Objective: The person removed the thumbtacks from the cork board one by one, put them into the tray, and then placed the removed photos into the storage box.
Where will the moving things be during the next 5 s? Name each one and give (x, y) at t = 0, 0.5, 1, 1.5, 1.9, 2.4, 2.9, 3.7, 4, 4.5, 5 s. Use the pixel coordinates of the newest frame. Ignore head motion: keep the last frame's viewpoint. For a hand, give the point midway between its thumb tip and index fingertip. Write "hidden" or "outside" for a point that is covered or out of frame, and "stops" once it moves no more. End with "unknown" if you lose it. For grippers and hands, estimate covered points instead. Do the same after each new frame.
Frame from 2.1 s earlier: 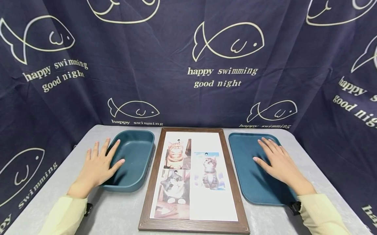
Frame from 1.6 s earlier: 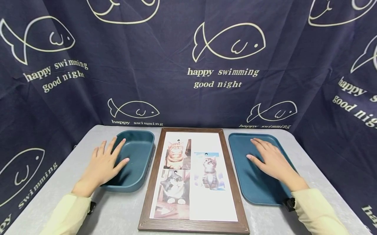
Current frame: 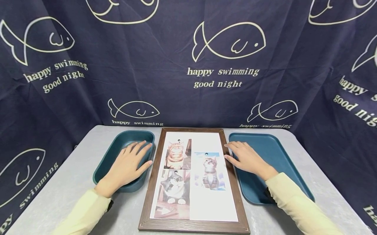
left hand: (154, 154) (163, 158) (174, 163) (185, 167) (192, 168) (198, 169) (201, 172) (203, 176) stops
right hand: (229, 151) (223, 154) (218, 155) (214, 156) (212, 154) stops

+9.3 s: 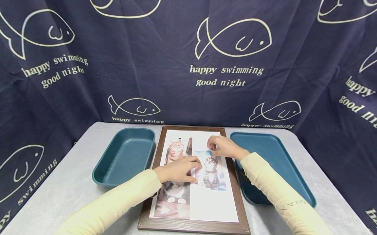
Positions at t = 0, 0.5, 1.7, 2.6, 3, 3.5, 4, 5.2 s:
black thumbtack: (210, 149) (217, 147) (240, 146) (244, 151) (245, 152) (245, 152) hidden hidden
right hand: (214, 151) (221, 149) (244, 147) (249, 151) (250, 152) (248, 151) (241, 149) (225, 151)

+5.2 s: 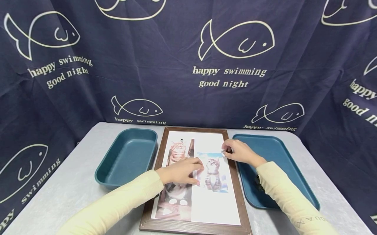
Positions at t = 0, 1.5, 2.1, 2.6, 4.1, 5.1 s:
left hand: (205, 177) (205, 178) (204, 175) (199, 167) (145, 142) (116, 144)
right hand: (227, 152) (222, 158) stops

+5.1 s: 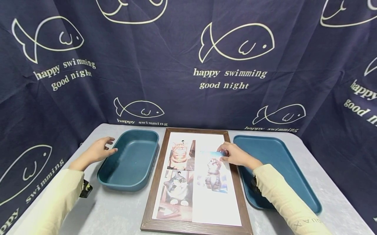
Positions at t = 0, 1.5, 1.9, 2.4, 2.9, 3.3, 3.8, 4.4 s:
tabby kitten photo with blue background: (213, 172) (215, 166) (215, 164) (211, 160) (205, 158) (196, 158) (185, 157) (167, 157)
right hand: (223, 156) (225, 149) (225, 146) (224, 142) (216, 139) (208, 139) (196, 139) (179, 138)

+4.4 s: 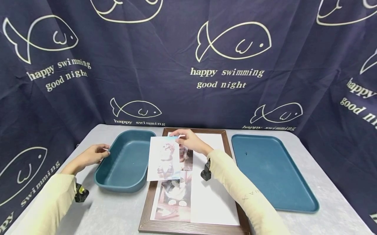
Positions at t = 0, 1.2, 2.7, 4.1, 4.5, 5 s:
tabby kitten photo with blue background: (164, 158) (135, 154) (134, 162) (132, 166) stops
left hand: (113, 152) (113, 153) (113, 153) (113, 153) (113, 149) (115, 142)
right hand: (177, 138) (152, 135) (147, 143) (149, 143) (155, 141) (169, 138)

